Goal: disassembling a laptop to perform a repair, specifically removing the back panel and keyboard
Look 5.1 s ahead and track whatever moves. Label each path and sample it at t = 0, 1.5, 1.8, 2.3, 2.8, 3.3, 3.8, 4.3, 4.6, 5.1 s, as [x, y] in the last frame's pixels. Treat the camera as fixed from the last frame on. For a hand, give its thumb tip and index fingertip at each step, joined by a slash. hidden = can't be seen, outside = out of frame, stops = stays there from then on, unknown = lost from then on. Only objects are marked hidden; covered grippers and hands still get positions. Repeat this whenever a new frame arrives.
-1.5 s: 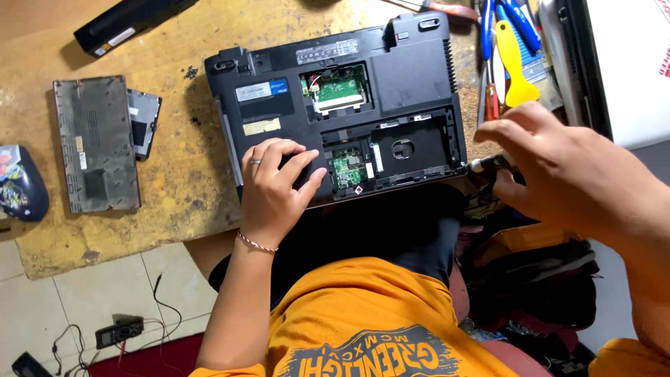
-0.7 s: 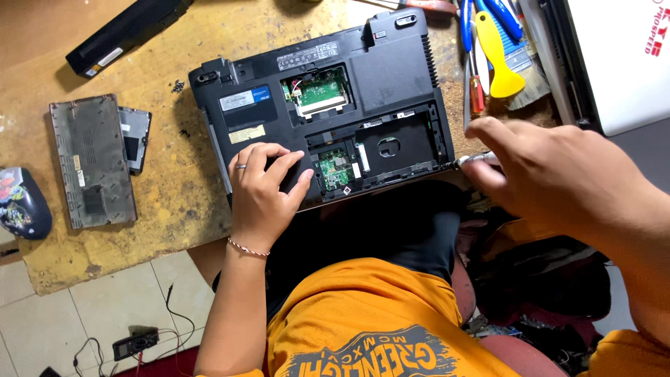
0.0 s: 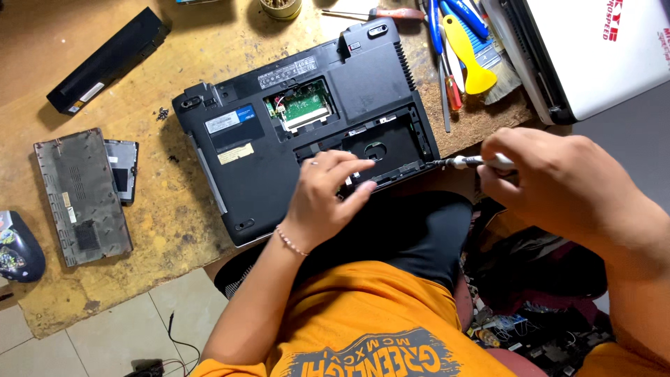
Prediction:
silver and black precision screwdriver: [479, 160] [447, 166] [424, 165] [434, 163] [435, 162] [439, 162] [442, 163] [453, 163] [449, 157] [456, 162]
left hand: [374, 185]/[372, 166] [319, 156]/[317, 155] [318, 157]/[317, 155] [313, 155]/[317, 153] [317, 157]/[315, 155] [313, 154]/[314, 152] [321, 159]/[316, 160] [332, 173]/[334, 169] [354, 183]/[356, 176] [397, 187]/[394, 191]
right hand: [491, 171]/[496, 162] [452, 168]/[462, 169] [483, 240]/[448, 174] [448, 176]/[439, 154] [457, 175]/[431, 148] [460, 177]/[438, 144] [459, 175]/[444, 149] [465, 175]/[473, 164] [458, 170]/[472, 157] [470, 164]/[481, 155]

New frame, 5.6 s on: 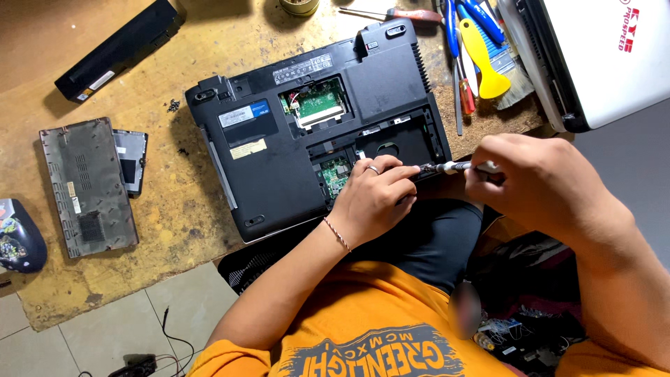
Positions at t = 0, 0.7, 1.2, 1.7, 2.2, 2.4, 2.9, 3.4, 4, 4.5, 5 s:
silver and black precision screwdriver: [466, 167] [467, 162] [479, 160] [454, 151] [445, 146] [449, 170] [466, 169] [464, 172] [463, 171] [457, 174] [448, 174]
left hand: [414, 195]/[409, 198] [408, 182]/[408, 179] [394, 165]/[399, 163] [348, 168]/[353, 163] [177, 156]/[180, 151] [178, 153]/[181, 147] [186, 151]/[183, 139] [373, 203]/[377, 190] [377, 187]/[383, 186] stops
right hand: [478, 167]/[486, 170] [464, 170]/[467, 141] [492, 173]/[502, 164] [463, 164]/[479, 146] [445, 157]/[461, 144] [449, 181]/[467, 170] [469, 178]/[489, 173] [470, 177]/[489, 174] [471, 176]/[487, 171] [466, 171]/[483, 183] [456, 194]/[468, 176]

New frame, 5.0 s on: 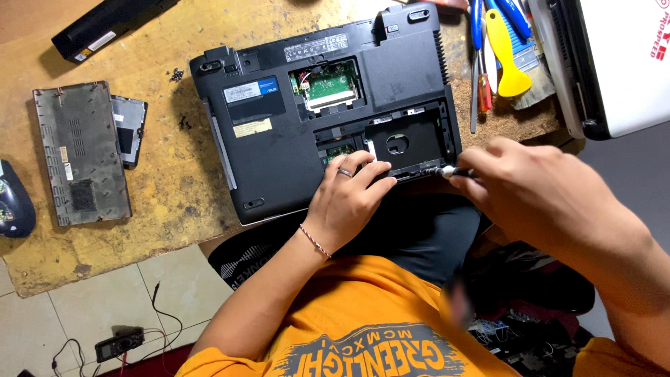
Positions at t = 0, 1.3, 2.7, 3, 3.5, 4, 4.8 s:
silver and black precision screwdriver: [457, 172] [454, 172] [464, 174] [476, 177] [454, 174] [444, 174] [419, 176]
left hand: [384, 182]/[391, 181] [386, 182]/[388, 181] [391, 191]/[393, 178] [394, 193]/[396, 173] [348, 180]/[348, 178] [236, 152]/[234, 150] [186, 139]/[186, 138]
right hand: [464, 193]/[479, 175] [465, 190]/[448, 146] [474, 187]/[474, 166] [476, 193]/[498, 175] [457, 182]/[477, 174] [447, 182]/[462, 170] [424, 193]/[440, 172]

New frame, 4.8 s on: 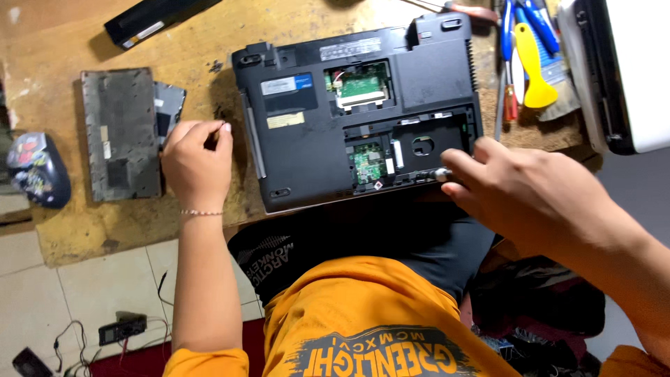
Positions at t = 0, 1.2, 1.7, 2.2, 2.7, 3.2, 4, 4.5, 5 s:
silver and black precision screwdriver: [447, 175] [451, 172] [454, 170] [459, 175] [460, 176] [461, 182] [460, 182] [455, 180] [435, 183]
left hand: [222, 127]/[222, 125] [214, 124]/[217, 120] [348, 168]/[345, 161] [369, 177]/[370, 177] [374, 180]/[371, 176] [395, 185]/[394, 180] [346, 171]/[343, 173] [275, 146]/[272, 146] [232, 130]/[233, 128]
right hand: [451, 192]/[468, 172] [457, 198]/[452, 149] [461, 191]/[452, 146] [460, 192]/[460, 156] [469, 189]/[478, 174] [475, 195]/[489, 185] [470, 187]/[489, 181] [476, 186]/[489, 192] [448, 201]/[465, 189]

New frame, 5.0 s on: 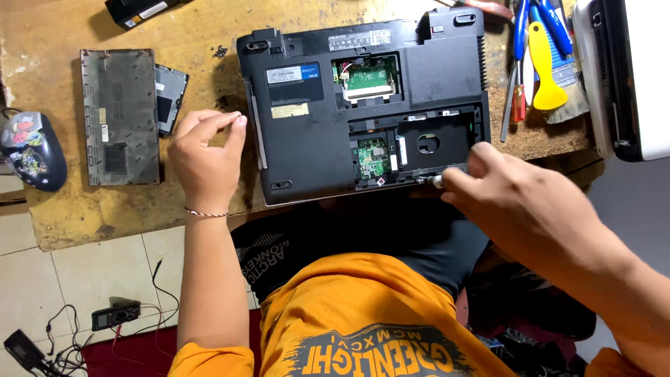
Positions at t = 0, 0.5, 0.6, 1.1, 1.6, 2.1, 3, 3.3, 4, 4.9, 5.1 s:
silver and black precision screwdriver: [441, 181] [454, 183] [457, 182] [454, 178] [455, 178] [451, 180] [460, 187] [478, 188] [451, 175] [420, 180] [412, 187]
left hand: [237, 118]/[237, 116] [214, 117]/[216, 114] [218, 113]/[218, 111] [215, 118]/[215, 100] [329, 167]/[328, 156] [341, 179]/[338, 168] [383, 194]/[380, 172] [414, 185]/[416, 174] [366, 168]/[368, 165] [207, 122]/[210, 116] [210, 120]/[213, 115]
right hand: [454, 200]/[472, 189] [464, 204]/[459, 166] [454, 205]/[469, 162] [451, 198]/[460, 151] [454, 202]/[454, 148] [453, 204]/[449, 157] [472, 196]/[490, 194] [491, 199]/[509, 189] [454, 190]/[476, 177] [429, 185]/[449, 186] [416, 198]/[450, 193]

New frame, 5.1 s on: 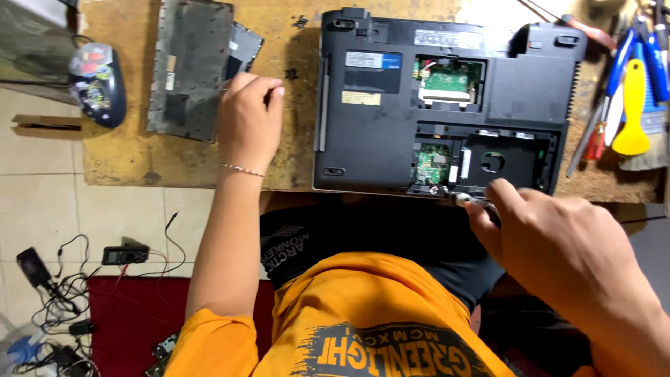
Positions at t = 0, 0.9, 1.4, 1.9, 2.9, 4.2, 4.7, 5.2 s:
silver and black precision screwdriver: [473, 202] [460, 200] [448, 197] [449, 198] [463, 196] [501, 205] [486, 206] [460, 201]
left hand: [277, 89]/[281, 85] [380, 121]/[382, 108] [402, 190]/[404, 134] [402, 198]/[407, 131] [396, 155]/[396, 132] [413, 184]/[412, 162] [396, 165]/[391, 160] [280, 91]/[273, 90]
right hand: [475, 214]/[514, 217] [483, 214]/[466, 210] [483, 215]/[469, 187] [479, 218]/[458, 181] [472, 209]/[479, 192] [500, 223]/[512, 181] [490, 218]/[507, 212] [465, 211]/[481, 210]

